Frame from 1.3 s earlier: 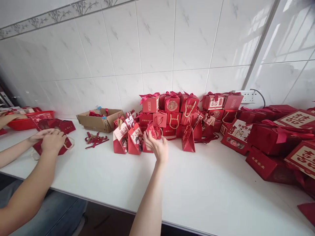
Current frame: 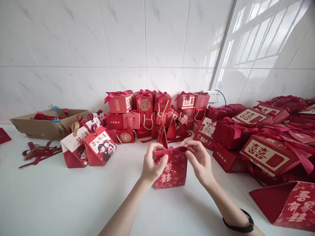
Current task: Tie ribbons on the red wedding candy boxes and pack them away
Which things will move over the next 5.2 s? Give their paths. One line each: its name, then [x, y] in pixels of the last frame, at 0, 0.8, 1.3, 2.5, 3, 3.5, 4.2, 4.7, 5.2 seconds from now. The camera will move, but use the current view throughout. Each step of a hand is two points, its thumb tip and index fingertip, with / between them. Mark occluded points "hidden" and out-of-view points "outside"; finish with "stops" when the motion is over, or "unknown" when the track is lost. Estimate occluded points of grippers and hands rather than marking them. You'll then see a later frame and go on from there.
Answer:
left hand: [167, 155]/[163, 150] [177, 159]/[173, 156] stops
right hand: [186, 149]/[185, 144] [188, 150]/[187, 142] [183, 153]/[179, 153] [182, 157]/[179, 150] [182, 158]/[178, 151] [181, 158]/[178, 153] [180, 157]/[178, 154] stops

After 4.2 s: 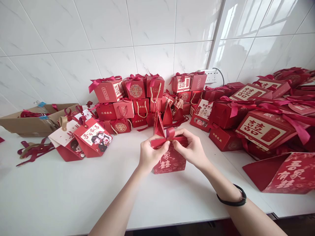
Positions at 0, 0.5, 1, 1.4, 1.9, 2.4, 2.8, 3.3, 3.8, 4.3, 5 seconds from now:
left hand: [169, 142]/[169, 140] [169, 142]/[169, 140] [169, 142]/[169, 142] [169, 142]/[169, 143] [169, 143]/[167, 145] stops

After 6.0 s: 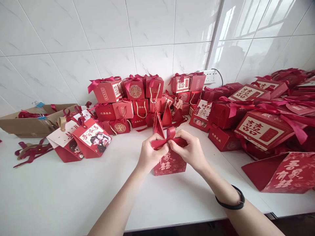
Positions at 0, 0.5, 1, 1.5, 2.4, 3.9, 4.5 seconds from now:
left hand: [169, 144]/[163, 148] [170, 144]/[165, 145] [171, 143]/[168, 144] [167, 143]/[165, 140] [165, 144]/[169, 141] stops

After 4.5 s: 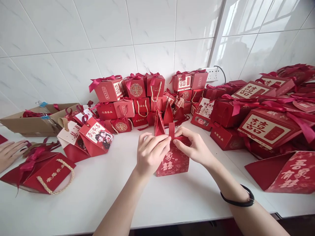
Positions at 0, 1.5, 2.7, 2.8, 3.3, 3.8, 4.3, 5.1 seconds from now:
left hand: [166, 141]/[171, 141] [169, 141]/[169, 136] [174, 144]/[167, 144] [175, 143]/[167, 144] [174, 143]/[166, 145] [171, 143]/[167, 145] stops

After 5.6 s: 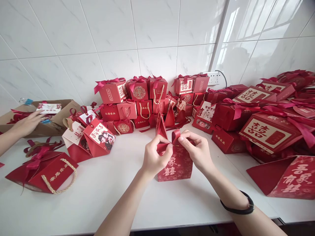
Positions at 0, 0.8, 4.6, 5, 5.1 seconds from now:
red floral triangular candy box: [175, 162] [201, 190] hidden hidden hidden
red triangular candy box with cartoon couple: [99, 138] [99, 138] [75, 141] [152, 135] [185, 138]
left hand: [171, 145]/[169, 147] [148, 130]/[157, 137] [101, 132]/[94, 128] [138, 123]/[136, 124] [161, 121]/[158, 121]
right hand: [178, 137]/[176, 142] [206, 130]/[204, 142] [38, 165]/[41, 156] [214, 167]/[215, 154] [217, 144]/[216, 125]

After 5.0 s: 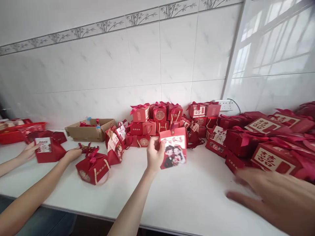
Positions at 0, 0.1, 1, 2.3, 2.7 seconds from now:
red triangular candy box with cartoon couple: [173, 149] [194, 153] [192, 169] [195, 183] [191, 191]
left hand: [162, 140]/[161, 140] [179, 140]/[176, 140] [187, 156]/[186, 164] [185, 159]/[180, 159] [182, 156]/[181, 160]
right hand: [211, 172]/[216, 167] [213, 158]/[216, 147] [195, 156]/[195, 163] [195, 153]/[188, 163] [183, 162]/[188, 169]

